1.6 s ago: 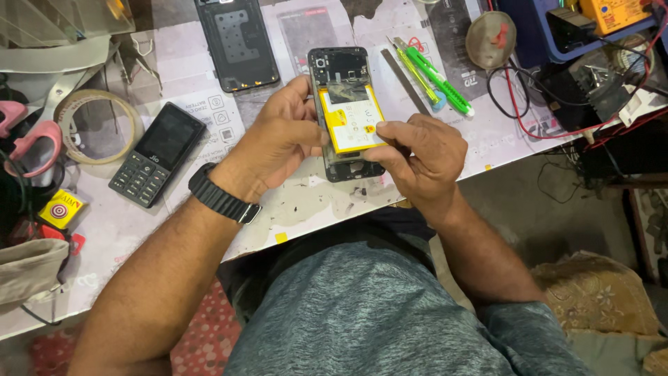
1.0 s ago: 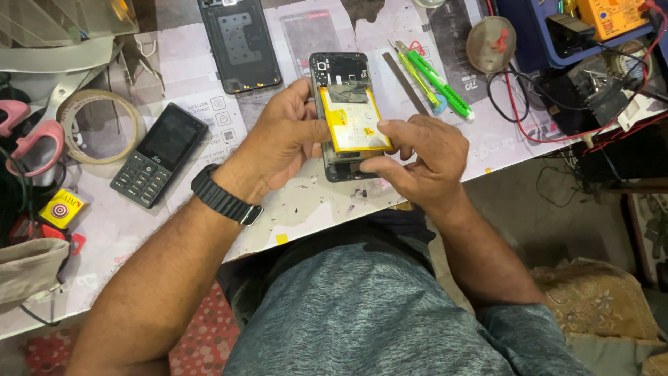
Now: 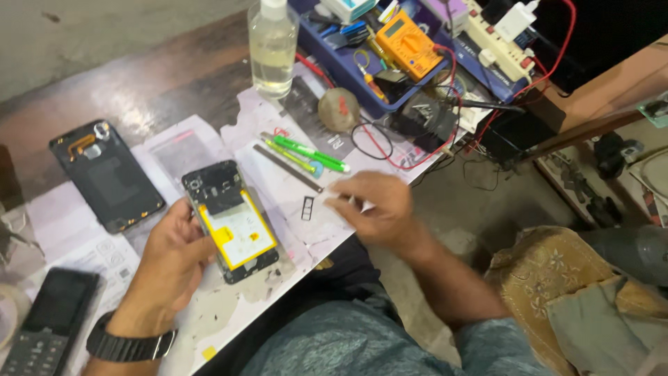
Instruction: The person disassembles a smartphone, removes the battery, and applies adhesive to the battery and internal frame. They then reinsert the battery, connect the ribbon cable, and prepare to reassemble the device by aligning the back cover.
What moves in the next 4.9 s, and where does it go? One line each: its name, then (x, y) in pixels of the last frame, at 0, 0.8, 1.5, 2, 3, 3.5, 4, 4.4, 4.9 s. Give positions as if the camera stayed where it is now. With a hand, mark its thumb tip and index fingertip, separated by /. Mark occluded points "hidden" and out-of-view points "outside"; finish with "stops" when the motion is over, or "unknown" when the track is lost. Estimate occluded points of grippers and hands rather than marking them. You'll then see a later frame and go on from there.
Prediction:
opened black smartphone body: (230, 221) (216, 233) (196, 253) (205, 249) (218, 247) (228, 220) (233, 201) (223, 199) (218, 202)
yellow-edged phone battery: (237, 229) (224, 244) (200, 263) (211, 259) (224, 255) (234, 230) (243, 210) (233, 206) (228, 209)
yellow and purple glue tube: hidden hidden hidden hidden hidden (382, 18) (345, 89) (289, 197) (284, 205)
orange digital multimeter: (409, 45) (395, 50) (415, 64) (409, 51) (367, 44) (352, 42) stops
left hand: (225, 241)/(220, 194) (210, 253)/(206, 206) (182, 271)/(184, 228) (193, 265)/(193, 221) (209, 264)/(206, 213) (220, 238)/(215, 194) (232, 218)/(225, 181) (220, 218)/(208, 182) (221, 216)/(196, 172)
right hand: (331, 196)/(337, 183) (390, 47)/(383, 35) (379, 39)/(372, 30) (404, 23)/(405, 9) (355, 30)/(369, 13) (383, 49)/(404, 35) (371, 67)/(369, 42) (273, 241)/(262, 191) (267, 228)/(260, 200)

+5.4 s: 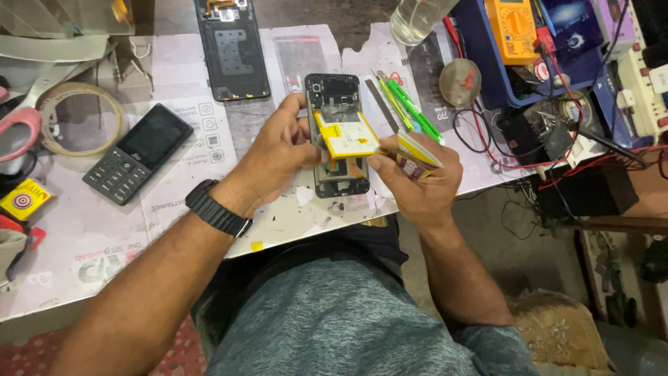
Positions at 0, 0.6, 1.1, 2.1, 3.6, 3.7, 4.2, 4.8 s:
opened black smartphone body: (337, 135) (335, 144) (323, 152) (318, 163) stops
yellow-edged phone battery: (347, 135) (351, 128) (341, 121) (329, 128) (318, 164) (318, 165) (330, 180) (330, 180)
yellow and purple glue tube: (416, 156) (424, 136) (418, 114) (395, 123) (432, 116) (434, 117) (407, 111) (435, 142)
small white glue cap: hidden hidden hidden hidden (396, 179) (396, 181) (337, 143) (369, 124)
left hand: (324, 155)/(328, 101) (330, 144)/(332, 116) (327, 144)/(321, 126) (313, 133)/(317, 118) (300, 186)/(300, 177) (301, 191)/(301, 181) (345, 162)/(337, 139) (369, 119)/(356, 137)
right hand: (375, 160)/(386, 142) (380, 136)/(391, 122) (376, 123)/(382, 117) (360, 131)/(367, 126) (416, 127)/(394, 129) (416, 128)/(395, 130) (401, 111)/(383, 105) (410, 142)/(417, 116)

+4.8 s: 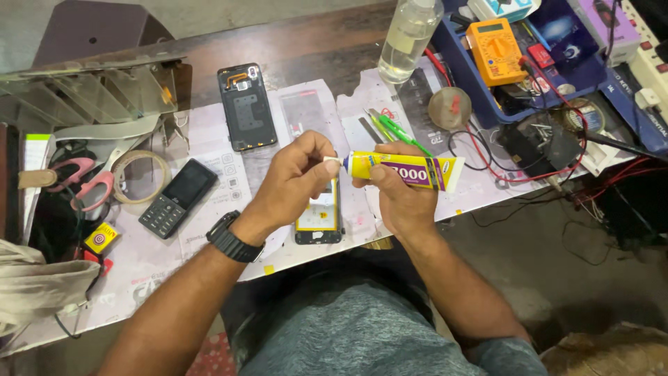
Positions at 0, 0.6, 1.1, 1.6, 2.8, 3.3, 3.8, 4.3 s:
opened black smartphone body: (318, 203) (318, 203) (318, 203) (318, 203) (311, 189) (311, 190) (312, 188) (314, 184)
yellow-edged phone battery: (317, 210) (317, 210) (317, 210) (317, 210) (309, 201) (310, 202) (310, 199) (312, 195)
yellow and purple glue tube: (402, 170) (463, 172) (462, 165) (510, 166) (341, 210) (335, 213) (337, 215) (341, 213)
small white glue cap: (332, 161) (396, 160) (393, 154) (399, 150) (368, 160) stops
left hand: (332, 157)/(328, 173) (395, 156)/(375, 167) (389, 154)/(381, 159) (383, 147)/(398, 143) (295, 231)/(285, 205) (295, 227)/(288, 201) (293, 229)/(285, 197) (292, 224)/(276, 185)
right hand: (377, 173)/(382, 149) (442, 167)/(440, 147) (454, 163)/(452, 148) (509, 162)/(499, 151) (333, 235)/(330, 207) (331, 233)/(328, 200) (333, 227)/(331, 200) (336, 223)/(335, 195)

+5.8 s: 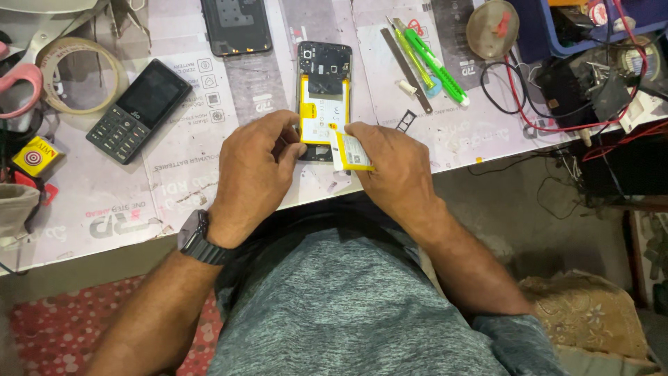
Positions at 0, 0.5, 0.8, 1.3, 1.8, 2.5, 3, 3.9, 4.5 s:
opened black smartphone body: (324, 101) (317, 101) (315, 96) (313, 99) (310, 105) (296, 100) (304, 105) (314, 108) (314, 108)
yellow-edged phone battery: (324, 112) (321, 109) (321, 104) (317, 112) (317, 112) (303, 114) (313, 113) (326, 93) (324, 67)
yellow and purple glue tube: (353, 150) (359, 152) (357, 148) (377, 95) (368, 70) (368, 70) (368, 70) (368, 70) (389, 71)
left hand: (302, 149)/(297, 122) (312, 153)/(309, 116) (314, 147)/(306, 109) (308, 149)/(298, 111) (301, 156)/(282, 119) (302, 154)/(280, 131) (296, 148)/(281, 111) (305, 112)/(304, 78) (308, 71)/(306, 59)
right hand: (355, 152)/(353, 128) (352, 141)/(358, 123) (352, 139)/(357, 120) (374, 111)/(385, 78) (330, 109)/(335, 90) (297, 112)/(301, 98) (304, 107)/(304, 83) (397, 59)/(411, 37) (388, 102)/(401, 81)

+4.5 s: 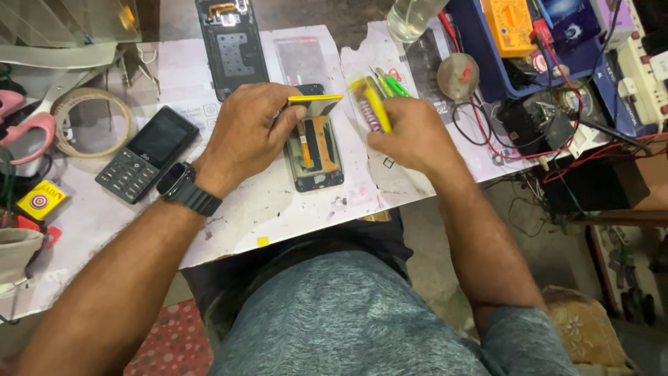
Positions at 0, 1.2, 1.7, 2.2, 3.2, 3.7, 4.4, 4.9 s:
yellow-edged phone battery: (315, 106) (311, 95) (309, 98) (311, 103) (310, 100) (310, 94) stops
yellow and purple glue tube: (373, 108) (417, 88) (435, 85) (451, 76) (458, 73) (402, 99) (393, 97) (381, 105)
left hand: (303, 110)/(300, 100) (292, 104)/(287, 80) (292, 107)/(285, 88) (292, 113)/(291, 88) (293, 110)/(292, 85) (291, 105)/(287, 81) stops
right hand: (372, 134)/(382, 115) (433, 81)/(422, 79) (455, 81)/(441, 79) (473, 73)/(460, 70) (482, 68)/(468, 66) (388, 96)/(400, 80) (376, 99)/(390, 82) (366, 108)/(375, 92)

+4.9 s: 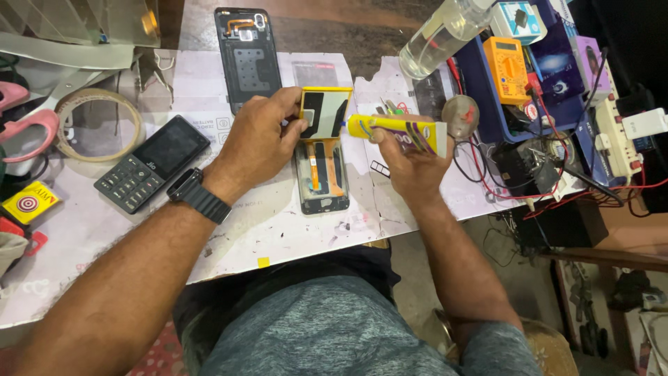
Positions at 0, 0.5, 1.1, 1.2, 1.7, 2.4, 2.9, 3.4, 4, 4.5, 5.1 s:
yellow and purple glue tube: (397, 133) (395, 135) (408, 128) (401, 134) (380, 131) (365, 135) (372, 126) (383, 114) (381, 118) (476, 111) (430, 191)
left hand: (307, 120)/(306, 102) (307, 122)/(308, 100) (309, 123)/(312, 99) (308, 123)/(311, 99) (301, 132)/(306, 95) (303, 131)/(306, 95) (303, 131)/(308, 95) (301, 133)/(307, 91) stops
right hand: (378, 134)/(388, 120) (377, 134)/(386, 122) (387, 129)/(399, 118) (384, 133)/(394, 122) (361, 133)/(368, 120) (349, 137)/(355, 122) (355, 129)/(362, 116) (362, 120)/(372, 106) (360, 121)/(370, 106) (493, 112)/(483, 100) (430, 180)/(422, 177)

